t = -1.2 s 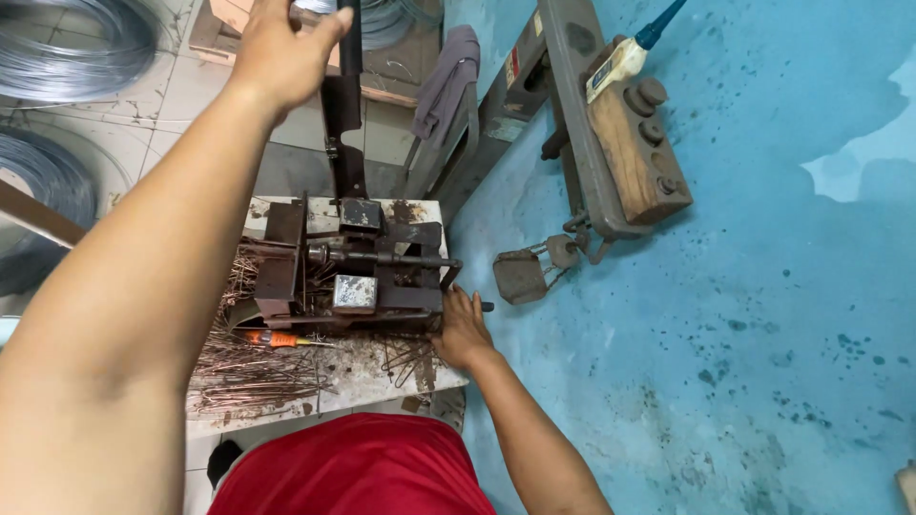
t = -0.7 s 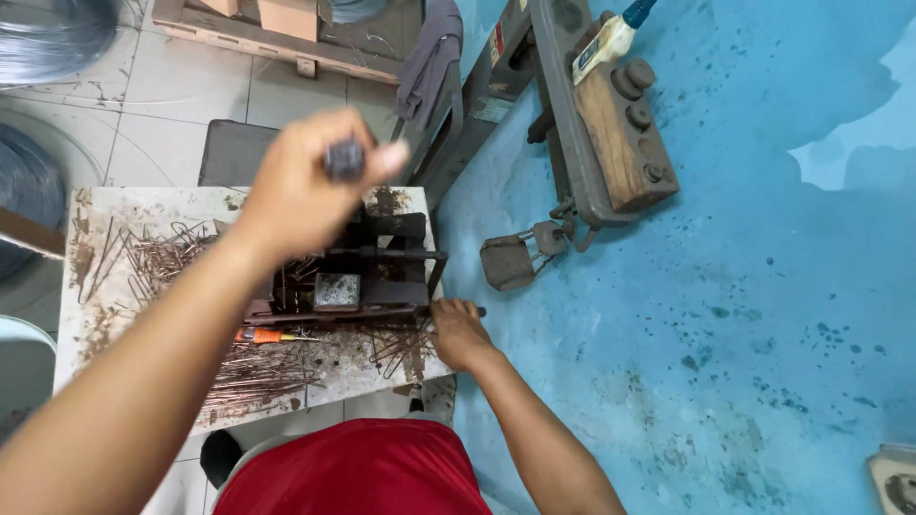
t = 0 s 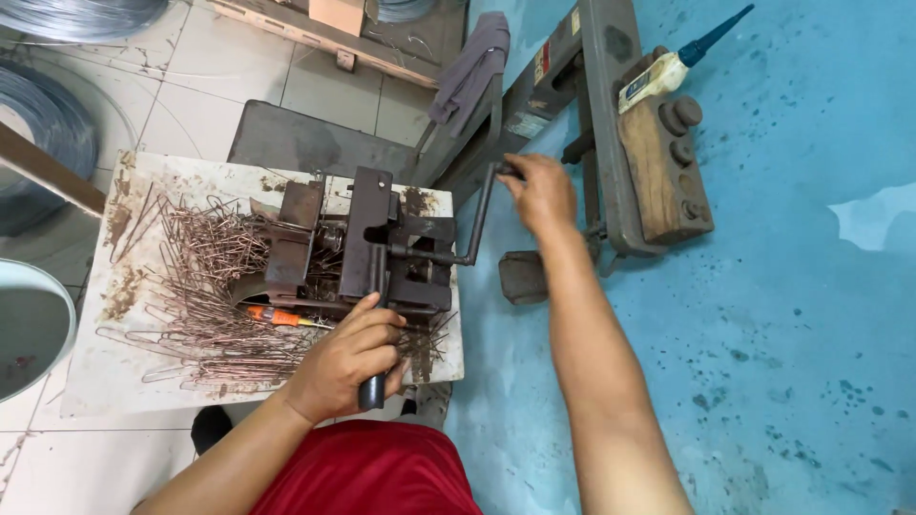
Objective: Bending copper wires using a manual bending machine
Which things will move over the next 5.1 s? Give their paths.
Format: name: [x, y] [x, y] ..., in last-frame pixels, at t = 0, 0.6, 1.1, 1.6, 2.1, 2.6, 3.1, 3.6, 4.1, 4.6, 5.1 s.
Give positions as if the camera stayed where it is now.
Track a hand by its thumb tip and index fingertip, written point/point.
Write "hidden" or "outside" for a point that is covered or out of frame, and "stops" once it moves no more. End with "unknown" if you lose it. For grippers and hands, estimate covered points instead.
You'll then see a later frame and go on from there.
hinged metal press lever with black grip: [376, 283] [375, 279] [374, 278] [379, 275] [378, 282] [379, 282] [379, 274] [390, 248] [387, 79] [377, 80] [377, 80]
metal crank handle: [481, 215] [497, 251] [460, 309] [464, 270] [486, 215] [467, 305] [473, 220] [469, 308] [503, 306] [486, 298] [471, 278]
left hand: [409, 362]/[397, 362] [405, 355]/[385, 365] [400, 357]/[384, 363] [404, 351]/[385, 361] [402, 362]/[381, 368] [404, 357]/[386, 364] [409, 357]/[391, 359] [450, 231]/[421, 251] [402, 76]/[390, 12] [330, 230]/[327, 247] [342, 225]/[335, 228]
right hand: [499, 187]/[503, 167] [544, 268]/[540, 246] [470, 388]/[486, 378] [457, 305]/[460, 300] [508, 183]/[509, 163] [473, 385]/[498, 380] [484, 189]/[486, 172] [455, 370]/[476, 384] [482, 347]/[508, 383] [458, 344]/[474, 362] [406, 350]/[419, 343]

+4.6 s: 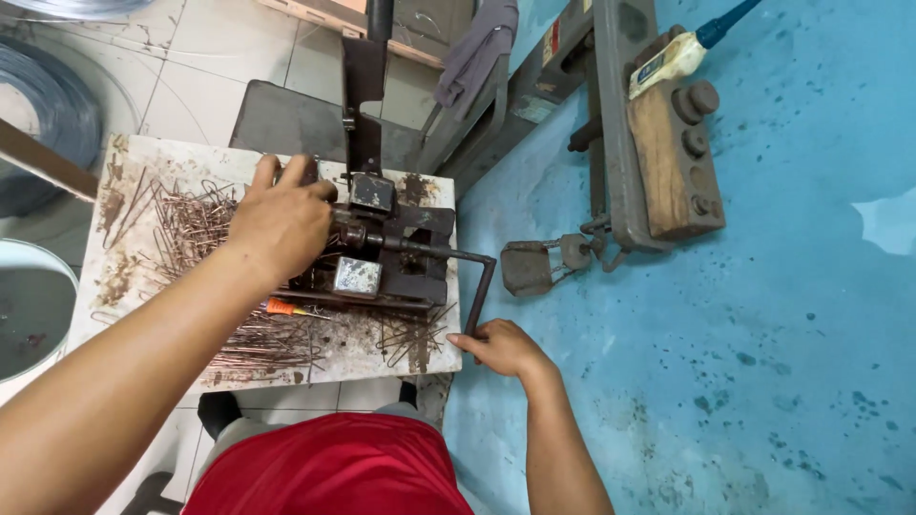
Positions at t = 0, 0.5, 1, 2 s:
metal crank handle: [479, 298] [464, 276] stops
left hand: [316, 225]/[315, 242] [330, 219]/[324, 221] [333, 237]/[340, 220] [213, 333]/[208, 316]
right hand: [452, 342]/[469, 360] [400, 346]/[414, 338] [287, 344]/[305, 348] [310, 334]/[288, 326]

